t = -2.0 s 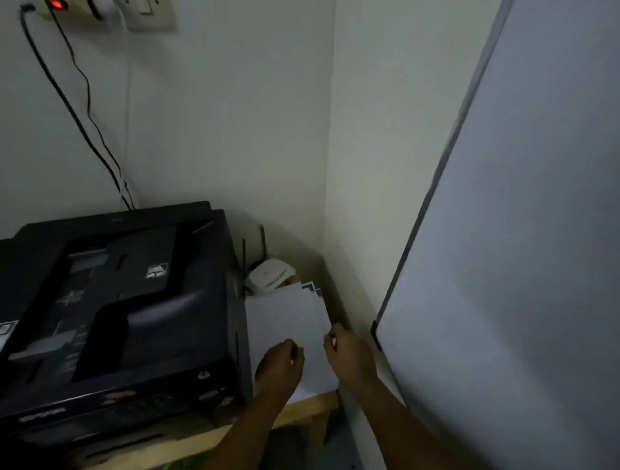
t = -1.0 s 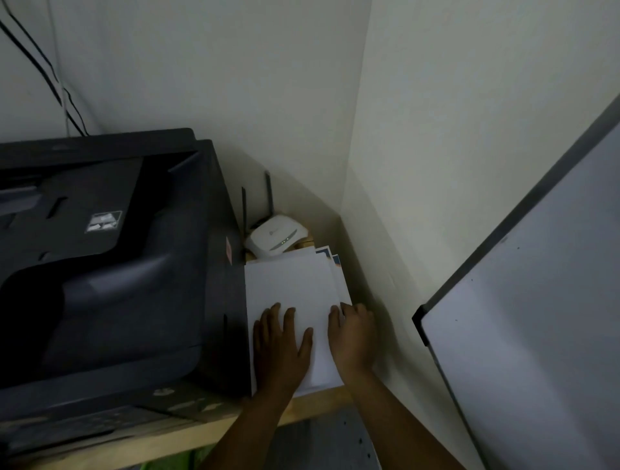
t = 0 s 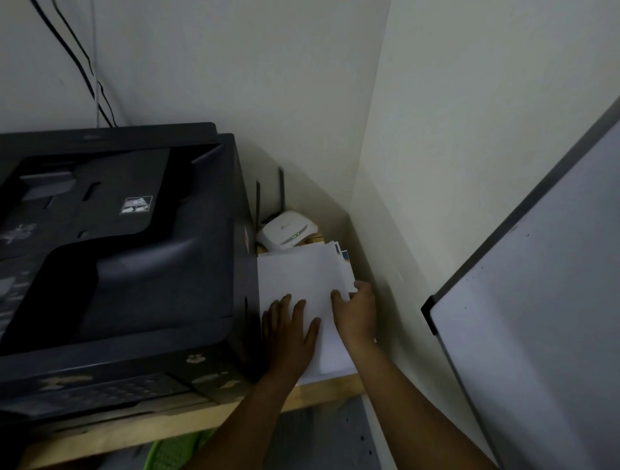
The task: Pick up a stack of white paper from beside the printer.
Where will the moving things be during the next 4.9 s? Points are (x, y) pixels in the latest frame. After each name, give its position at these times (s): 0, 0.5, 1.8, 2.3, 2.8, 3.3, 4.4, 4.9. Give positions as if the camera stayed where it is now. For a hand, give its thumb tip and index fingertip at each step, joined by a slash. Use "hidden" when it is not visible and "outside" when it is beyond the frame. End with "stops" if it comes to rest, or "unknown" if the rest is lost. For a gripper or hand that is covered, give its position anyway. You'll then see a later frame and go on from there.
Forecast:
stack of white paper: (308, 310) (306, 300) outside outside outside outside outside outside
left hand: (318, 319)/(303, 303) (317, 307)/(299, 293) outside outside outside outside outside outside
right hand: (333, 289)/(351, 283) (338, 281)/(337, 276) outside outside outside outside outside outside

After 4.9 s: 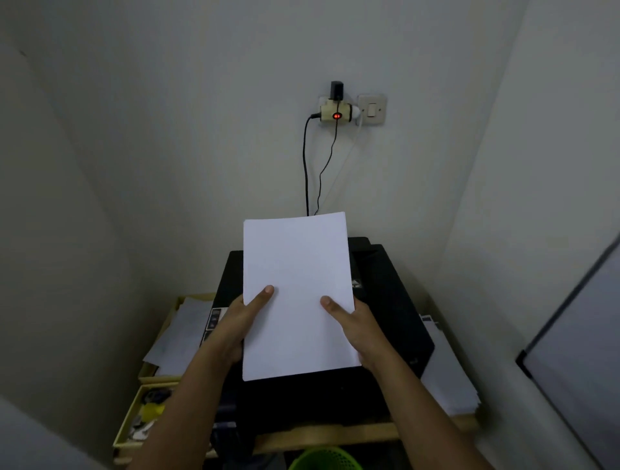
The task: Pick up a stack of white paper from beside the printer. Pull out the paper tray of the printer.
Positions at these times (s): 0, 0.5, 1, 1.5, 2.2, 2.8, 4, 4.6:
stack of white paper: (298, 296) (309, 358) (269, 431) outside outside outside outside outside
left hand: (275, 285)/(274, 287) (279, 356)/(277, 353) (243, 434)/(242, 430) outside outside outside outside outside
right hand: (324, 295)/(325, 291) (347, 353)/(342, 338) (334, 410)/(328, 409) (334, 428)/(329, 425) (336, 413)/(339, 414) (335, 411)/(333, 410) (333, 418)/(334, 419) (338, 421)/(330, 423)

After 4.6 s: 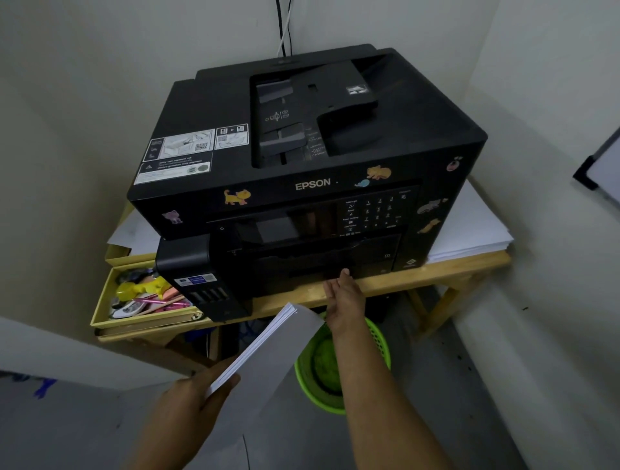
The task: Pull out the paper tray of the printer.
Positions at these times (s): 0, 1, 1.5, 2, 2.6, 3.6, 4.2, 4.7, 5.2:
stack of white paper: (259, 368) (256, 362) (262, 364) (269, 345) (281, 336) (293, 375) (292, 397) (290, 401) (287, 415)
black printer paper tray: (322, 273) (322, 273) (323, 282) (321, 288) (322, 283) (329, 302) (330, 315) (330, 317) (379, 304)
left hand: (237, 374)/(238, 356) (233, 365)/(234, 344) (244, 361)/(249, 344) (271, 331)/(279, 318) (285, 323)/(286, 285) (293, 360)/(290, 321) (295, 377)/(291, 335) (294, 382)/(289, 340) (296, 399)/(305, 353)
right hand: (348, 274)/(338, 280) (337, 269)/(341, 277) (340, 287)/(343, 296) (354, 297)/(365, 294) (342, 303)/(343, 274) (355, 352)/(354, 321) (360, 371)/(358, 339) stops

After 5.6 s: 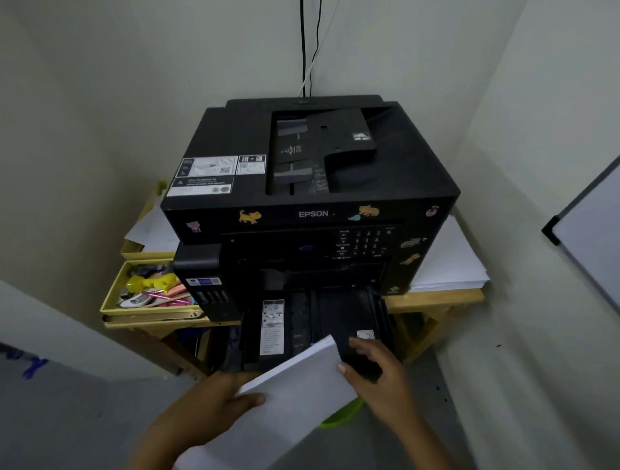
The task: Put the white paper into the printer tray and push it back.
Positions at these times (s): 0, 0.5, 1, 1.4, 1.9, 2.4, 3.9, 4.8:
stack of white paper: (273, 409) (271, 360) (282, 371) (285, 377) (289, 378) (291, 382) (257, 411) (268, 411)
thin stack of white paper: hidden hidden hidden hidden hidden hidden (331, 363) (323, 349)
left hand: (268, 392)/(278, 383) (242, 348)/(243, 343) (253, 364)/(250, 361) (254, 370)/(252, 363) (261, 373)/(258, 367) (262, 370)/(261, 374) (230, 382)/(233, 402) (244, 372)/(247, 384)
right hand: (341, 367)/(349, 340) (335, 339)/(334, 326) (325, 352)/(331, 339) (322, 351)/(329, 339) (321, 356)/(336, 331) (323, 360)/(339, 336) (359, 344)/(362, 334) (344, 331)/(346, 324)

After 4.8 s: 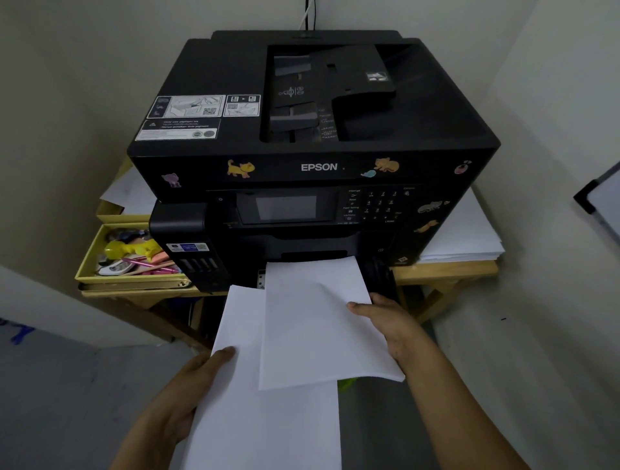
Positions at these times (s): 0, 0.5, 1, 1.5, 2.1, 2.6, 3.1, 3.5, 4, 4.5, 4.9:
stack of white paper: (263, 390) (264, 388) (261, 383) (262, 383) (278, 376) (284, 367) (285, 368) (270, 375) stops
thin stack of white paper: (324, 323) (323, 315) (317, 306) (317, 302) (316, 300) (317, 294) (318, 291) (314, 285) (314, 283) stops
left hand: (237, 348)/(240, 360) (236, 345)/(241, 359) (229, 347)/(236, 360) (230, 348)/(239, 360) (247, 336)/(246, 342) (269, 333)/(257, 330) (265, 335)/(255, 330) (257, 347)/(247, 338) stops
right hand: (348, 304)/(350, 297) (347, 293)/(350, 287) (341, 282)/(346, 278) (349, 291)/(350, 298) (359, 312)/(356, 299) (360, 304)/(358, 292) (361, 302)/(361, 290) (356, 293)/(357, 283) (355, 286)/(354, 281) (349, 301)/(349, 297) (350, 288)/(350, 282)

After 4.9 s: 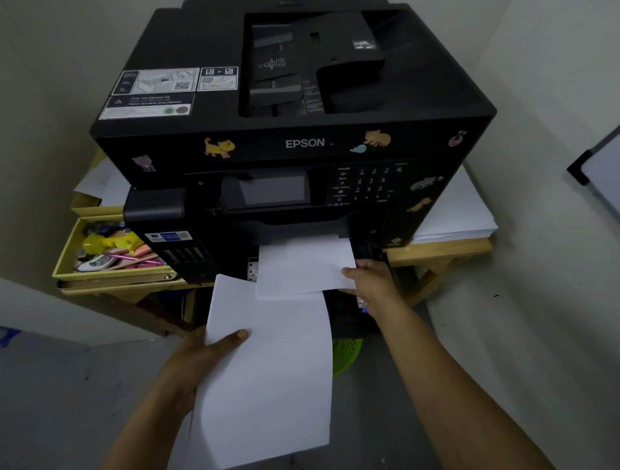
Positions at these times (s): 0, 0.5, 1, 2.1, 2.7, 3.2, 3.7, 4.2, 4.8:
stack of white paper: (264, 362) (253, 372) (226, 385) (218, 385) (224, 393) (226, 402) (230, 384) (244, 377) (246, 376)
black printer paper tray: (342, 311) (342, 311) (342, 311) (342, 311) (342, 311) (342, 311) (342, 311) (306, 303) (308, 299)
left hand: (250, 337)/(240, 327) (240, 342)/(230, 334) (217, 359)/(205, 350) (214, 363)/(195, 347) (217, 373)/(213, 338) (239, 388)/(242, 354) (243, 385)/(246, 354) (257, 351)/(251, 302) (256, 351)/(255, 307)
right hand: (343, 271)/(343, 266) (348, 269)/(352, 274) (340, 286)/(354, 260) (325, 295)/(322, 279) (329, 293)/(319, 283) (345, 283)/(347, 262) (354, 308)/(350, 289) (345, 338)/(357, 297) (339, 335)/(353, 284)

